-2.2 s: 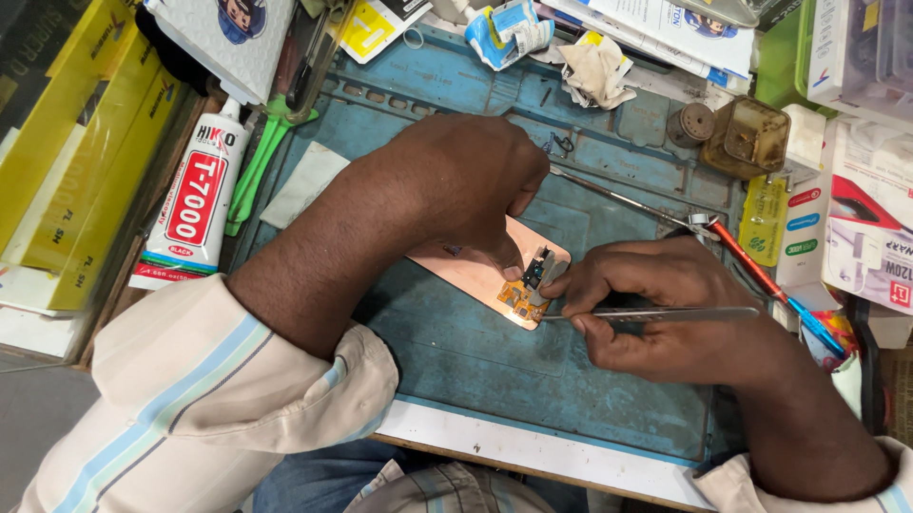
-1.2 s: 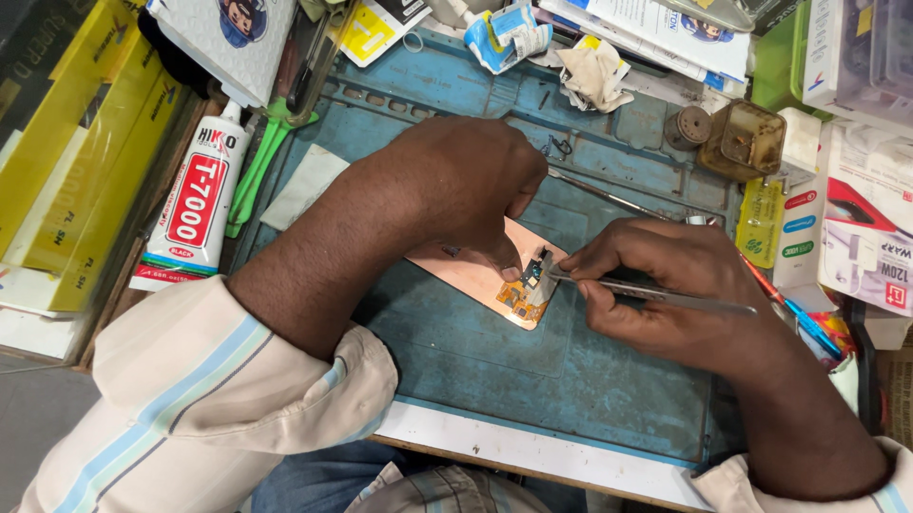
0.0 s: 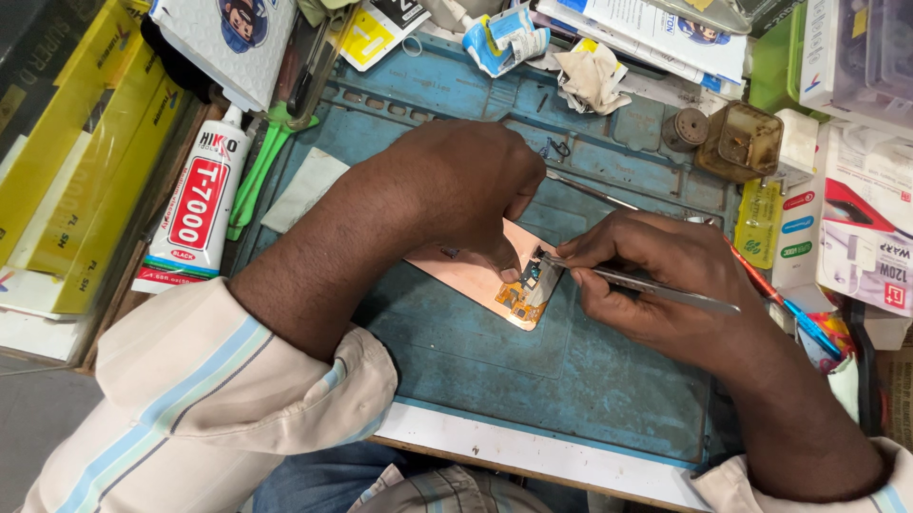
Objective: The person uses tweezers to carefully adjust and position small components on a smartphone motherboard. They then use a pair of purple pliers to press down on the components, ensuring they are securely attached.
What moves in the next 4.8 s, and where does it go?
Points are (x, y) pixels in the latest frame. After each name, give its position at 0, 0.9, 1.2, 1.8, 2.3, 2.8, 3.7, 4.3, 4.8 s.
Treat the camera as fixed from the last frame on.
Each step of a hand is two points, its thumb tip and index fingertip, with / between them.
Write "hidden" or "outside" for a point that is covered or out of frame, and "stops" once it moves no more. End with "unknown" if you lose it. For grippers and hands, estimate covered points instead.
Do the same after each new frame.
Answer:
metal tweezers: (645, 286) (640, 281) (639, 281) (638, 281) (637, 281) (637, 280) (637, 281) (587, 226) (624, 217)
copper-backed phone display panel: (481, 265) (479, 264) (477, 264) (476, 263) (475, 262) (476, 263) (480, 260) (483, 231) (473, 225)
left hand: (496, 285)/(495, 217) (495, 282)/(494, 216) (497, 282)/(494, 214) (497, 281)/(494, 214) (496, 281)/(493, 214) (496, 282)/(493, 214) (496, 278)/(496, 210) (499, 239)/(506, 181) (500, 228)/(496, 180)
right hand: (575, 283)/(589, 265) (571, 278)/(588, 260) (568, 278)/(584, 261) (569, 280)/(582, 262) (569, 279)/(582, 261) (569, 278)/(584, 261) (567, 275)/(581, 257) (550, 218)/(538, 206) (577, 200)/(569, 186)

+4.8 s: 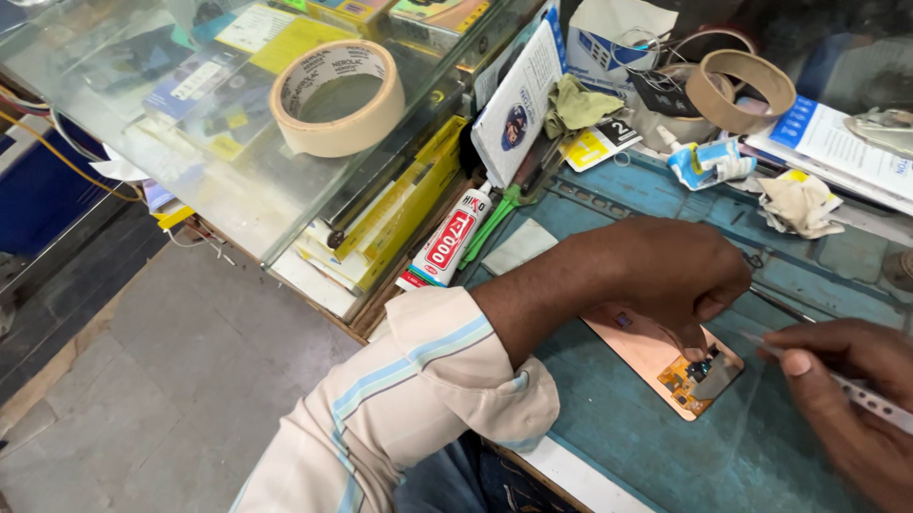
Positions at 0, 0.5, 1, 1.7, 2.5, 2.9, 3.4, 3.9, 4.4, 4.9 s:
metal tweezers: (853, 390) (902, 354) outside outside outside outside (886, 398) (871, 390) (885, 383) (882, 391)
copper-backed phone display panel: (656, 348) (657, 333) (657, 331) (656, 328) (657, 335) (655, 335) (653, 330) (648, 320) stops
left hand: (686, 359)/(691, 311) (694, 349)/(716, 325) (706, 350)/(712, 328) (699, 344)/(712, 321) (704, 344)/(722, 331) (699, 341)/(724, 334) (693, 338)/(723, 319) (689, 326)/(720, 304) (690, 338)/(714, 308) (686, 342)/(715, 309)
right hand: (787, 354)/(775, 337) (816, 332)/(810, 297) (817, 327)/(823, 302) (824, 335)/(836, 303) (796, 368)/(805, 349) (805, 371)/(795, 355) (768, 387)/(757, 363) (760, 369)/(760, 339) (783, 368)/(776, 350) (772, 372)/(776, 359)

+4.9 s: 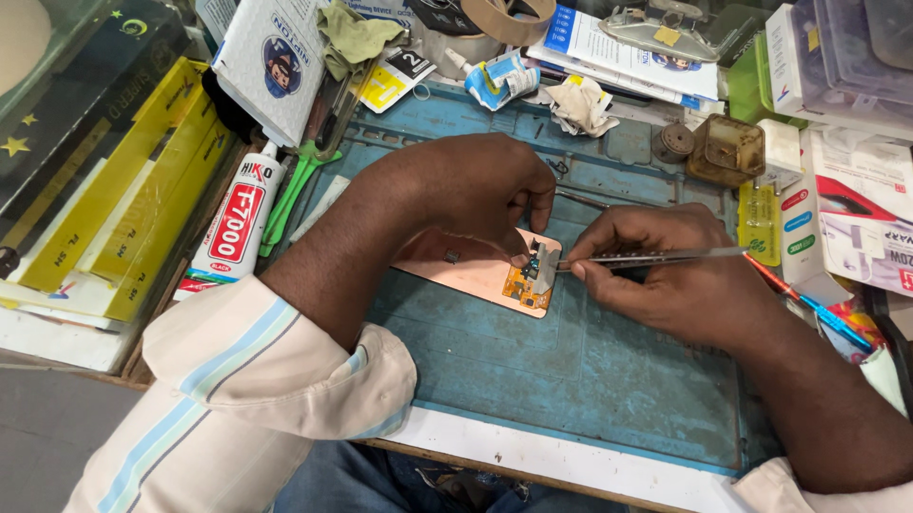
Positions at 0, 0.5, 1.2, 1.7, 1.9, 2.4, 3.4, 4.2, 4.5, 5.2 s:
metal tweezers: (652, 259) (658, 254) (649, 275) (635, 282) stops
right hand: (579, 271)/(579, 259) (581, 268)/(587, 259) (575, 302)/(574, 287) (563, 304)/(562, 286) (564, 302)/(562, 285) (558, 299)/(552, 281) (557, 304)/(550, 286) (556, 300)/(550, 282) (559, 307)/(555, 292) (557, 310)/(556, 293)

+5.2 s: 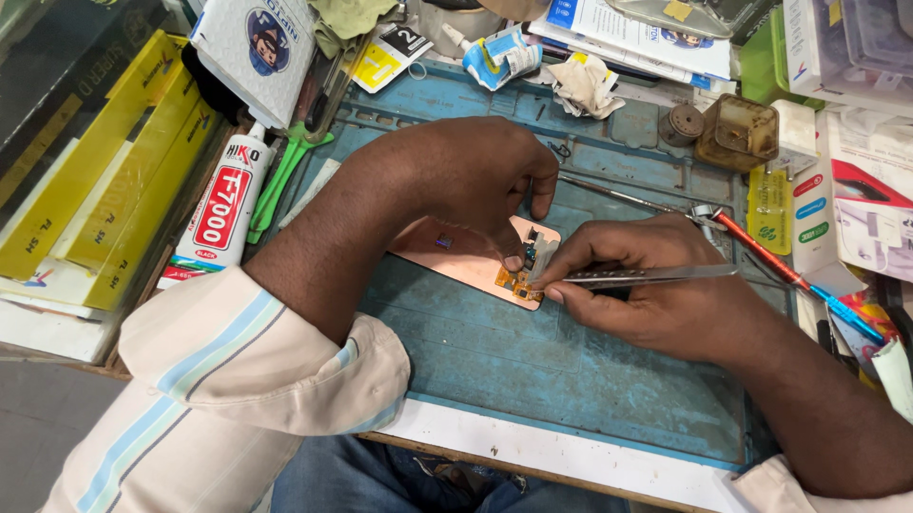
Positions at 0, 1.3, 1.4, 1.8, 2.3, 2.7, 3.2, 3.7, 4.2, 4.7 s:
right hand: (557, 300)/(557, 282) (558, 309)/(555, 291) (555, 309)/(552, 290) (559, 313)/(556, 292) (556, 310)/(554, 290) (559, 305)/(557, 290) (559, 302)/(559, 284) (552, 306)/(548, 287) (555, 303)/(549, 285) (561, 277)/(555, 259)

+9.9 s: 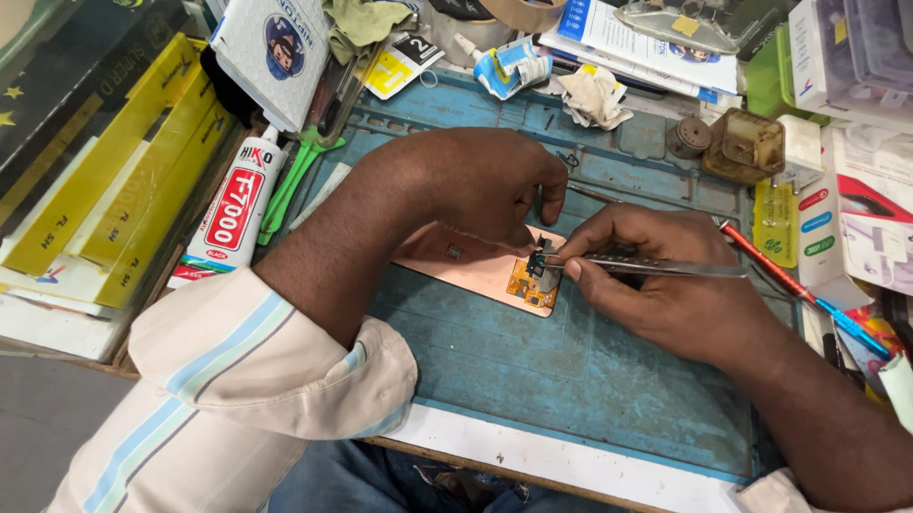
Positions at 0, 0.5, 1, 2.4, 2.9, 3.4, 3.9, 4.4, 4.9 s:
metal tweezers: (645, 265) (646, 266) (645, 259) (646, 249) (653, 249) (653, 246) (651, 245) (655, 246) (661, 249)
left hand: (518, 258)/(542, 215) (513, 275)/(543, 216) (512, 276)/(543, 216) (517, 268)/(543, 217) stops
right hand: (574, 274)/(573, 257) (574, 274)/(576, 258) (574, 269)/(575, 254) (575, 256)/(577, 244) (581, 250)/(586, 240) stops

